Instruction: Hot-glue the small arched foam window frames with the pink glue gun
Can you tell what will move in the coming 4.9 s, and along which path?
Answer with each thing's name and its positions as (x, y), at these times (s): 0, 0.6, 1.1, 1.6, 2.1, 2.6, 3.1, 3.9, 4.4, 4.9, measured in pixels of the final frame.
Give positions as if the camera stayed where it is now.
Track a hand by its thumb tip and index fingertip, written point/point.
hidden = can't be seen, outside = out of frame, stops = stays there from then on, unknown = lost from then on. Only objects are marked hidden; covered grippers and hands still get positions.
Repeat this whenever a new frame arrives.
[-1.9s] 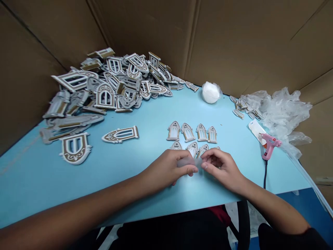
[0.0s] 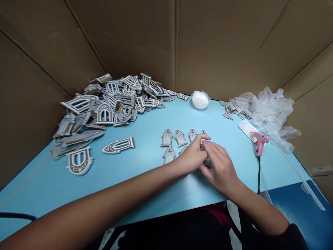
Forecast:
pink hot glue gun: (261, 141) (261, 141) (261, 141) (261, 141) (261, 141) (261, 141) (261, 141) (261, 141) (254, 147) (247, 147)
flat white plastic packet: (248, 129) (248, 129) (248, 129) (248, 129) (248, 129) (248, 129) (248, 129) (248, 129) (242, 135) (235, 135)
small arched foam window frame: (167, 138) (167, 138) (167, 138) (167, 138) (165, 134) (166, 131) stops
small arched foam window frame: (180, 138) (180, 138) (180, 138) (179, 136) (178, 134) (178, 128) stops
small arched foam window frame: (193, 135) (193, 135) (193, 135) (193, 137) (188, 129) stops
small arched foam window frame: (204, 133) (204, 133) (204, 133) (203, 137) (201, 126) stops
small arched foam window frame: (169, 156) (169, 156) (169, 156) (169, 156) (168, 159) hidden hidden (164, 139) (167, 140) (169, 141)
small arched foam window frame: (183, 150) (183, 150) (183, 150) (183, 150) (180, 154) (179, 154) (177, 154) hidden hidden hidden
small arched foam window frame: (194, 155) (194, 155) (194, 155) (194, 155) (194, 155) (191, 150) (192, 146) (193, 145) (193, 150) (193, 150)
small arched foam window frame: (207, 158) (207, 158) (207, 158) (207, 158) (207, 160) (200, 143) (205, 144) (210, 148) stops
left hand: (209, 156)/(212, 143) (208, 98)/(206, 96) (204, 99)/(207, 99) (191, 166)/(199, 133) (176, 176)/(187, 147) (176, 163)/(175, 162) (174, 161)/(178, 153) (187, 152)/(190, 153) (226, 133)/(227, 134) (217, 137)/(215, 142)
right hand: (201, 160)/(198, 140) (240, 169)/(237, 163) (225, 169)/(219, 165) (201, 150)/(200, 134) (209, 156)/(211, 149) (203, 153)/(194, 152) (207, 153)/(198, 150) (223, 162)/(217, 160) (248, 160)/(249, 153) (248, 155)/(246, 157)

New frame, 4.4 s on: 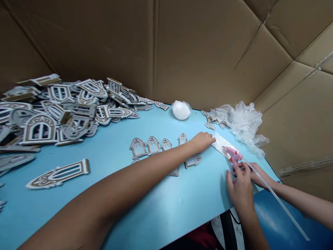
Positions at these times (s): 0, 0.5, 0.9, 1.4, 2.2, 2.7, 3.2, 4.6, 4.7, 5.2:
pink hot glue gun: (234, 157) (228, 157) (220, 157) (219, 151) (222, 151) (239, 150) (213, 136) (195, 168) stops
flat white plastic packet: (223, 145) (216, 147) (209, 145) (209, 145) (209, 144) (204, 139) stops
small arched foam window frame: (126, 170) (118, 174) (112, 177) stops
small arched foam window frame: (193, 161) (193, 161) (194, 161) (186, 162) (184, 165) (184, 165) (180, 164) (171, 162) stops
left hand: (208, 144)/(209, 145) (199, 149)/(197, 153) (193, 163)/(192, 158) (185, 176)/(184, 164) (193, 143)/(194, 143) (196, 145)/(195, 141) (179, 173)/(183, 163) (169, 176)/(172, 148) (170, 177)/(172, 150) (170, 177)/(172, 152)
right hand: (229, 170)/(229, 164) (229, 166)/(227, 167) (216, 164)/(219, 170) (214, 157)/(217, 163) (216, 156)/(218, 163) (232, 152)/(229, 151) (205, 141)/(204, 141) (195, 167)/(191, 170) stops

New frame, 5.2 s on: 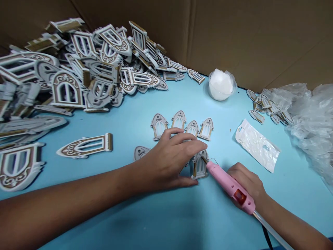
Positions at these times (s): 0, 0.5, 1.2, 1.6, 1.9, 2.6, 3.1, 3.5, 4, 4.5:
pink hot glue gun: (231, 187) (231, 188) (230, 187) (226, 194) (245, 162) (258, 158) (254, 160) (232, 181) (232, 187) (231, 188)
small arched foam window frame: (200, 165) (199, 166) (199, 164) (199, 166) (200, 166) (201, 177) (197, 163) (199, 164) (200, 168) (201, 168)
left hand: (196, 179)/(204, 150) (196, 179)/(204, 151) (197, 178)/(202, 150) (199, 179)/(203, 152) (198, 182)/(205, 148) (191, 179)/(210, 163) (194, 182)/(192, 154) (194, 174)/(203, 154) (198, 175)/(208, 162) (196, 176)/(208, 161)
right hand: (234, 177)/(227, 186) (234, 177)/(228, 187) (233, 180)/(224, 183) (234, 184)/(222, 180) (245, 167)/(239, 163) (251, 160)/(248, 160) (246, 161)/(244, 161) (230, 179)/(226, 182) (235, 180)/(231, 191) (236, 182)/(232, 192)

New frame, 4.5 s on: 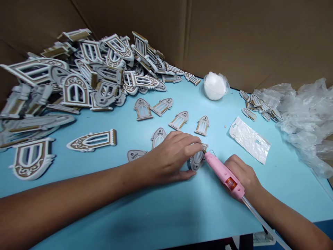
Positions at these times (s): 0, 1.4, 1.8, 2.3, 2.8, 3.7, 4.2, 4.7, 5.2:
pink hot glue gun: (225, 176) (230, 158) (245, 150) (247, 147) (252, 143) (254, 141) (258, 130) (267, 133) (247, 151)
small arched foam window frame: (202, 126) (202, 126) (202, 126) (202, 126) (202, 126) (205, 139) (206, 147) (198, 163) (194, 145)
small arched foam window frame: (197, 158) (195, 156) (194, 161) (194, 162) (198, 152) hidden hidden (244, 116) (244, 116)
left hand: (194, 166)/(203, 151) (193, 168)/(199, 146) (192, 142)/(193, 138) (184, 167)/(207, 150) (187, 161)/(200, 149) (199, 136)/(203, 116) (202, 164)/(202, 156) (191, 176)/(198, 161) (191, 159)/(198, 133)
right hand: (229, 170)/(226, 179) (231, 163)/(226, 161) (239, 152)/(237, 154) (239, 149)/(238, 150) (242, 147)/(242, 151) (243, 144)/(244, 147) (247, 130)/(243, 133) (253, 134)/(248, 135) (233, 152)/(233, 151)

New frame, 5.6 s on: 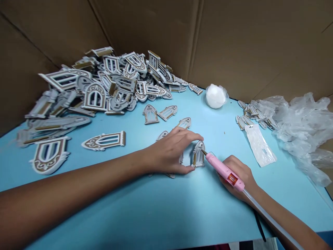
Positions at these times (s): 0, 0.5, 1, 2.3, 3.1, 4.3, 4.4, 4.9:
pink hot glue gun: (225, 172) (224, 176) (223, 174) (223, 173) (242, 152) (229, 168) (227, 172) (224, 178)
left hand: (192, 165)/(202, 142) (192, 168)/(202, 145) (193, 169)/(203, 145) (194, 166)/(203, 145) (193, 173)/(203, 150) (185, 168)/(202, 139) (187, 168)/(202, 139) (193, 170)/(208, 150)
right hand: (222, 172)/(221, 175) (222, 173)/(222, 179) (221, 173)/(224, 181) (221, 173)/(218, 173) (237, 155)/(235, 157) (225, 169)/(223, 170) (224, 172)/(222, 174) (227, 174)/(226, 185)

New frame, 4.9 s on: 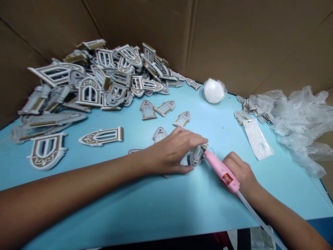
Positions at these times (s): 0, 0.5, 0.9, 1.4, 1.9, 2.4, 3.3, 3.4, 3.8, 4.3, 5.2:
pink hot glue gun: (222, 171) (223, 172) (222, 170) (222, 170) (232, 151) (235, 149) (241, 147) (240, 147) (223, 168) stops
small arched foam window frame: (182, 119) (182, 119) (182, 119) (182, 119) (182, 119) (182, 119) (198, 153) (198, 154) (196, 152) stops
small arched foam window frame: (197, 154) (197, 156) (197, 155) (197, 154) (194, 154) (195, 155) (233, 124) stops
left hand: (192, 164)/(206, 144) (193, 164)/(207, 145) (193, 163)/(206, 144) (193, 162)/(206, 144) (193, 168)/(204, 144) (190, 164)/(182, 162) (197, 169)/(200, 138) (197, 166)/(201, 137) (193, 163)/(203, 135) (193, 166)/(204, 141) (193, 165)/(203, 140)
right hand: (225, 167)/(224, 177) (225, 167)/(225, 178) (225, 167)/(225, 177) (223, 168)/(221, 173) (231, 157)/(228, 156) (233, 153)/(231, 151) (234, 150)/(233, 151) (233, 150)/(232, 152) (220, 167)/(221, 173) (220, 169)/(224, 177) (221, 170)/(218, 172)

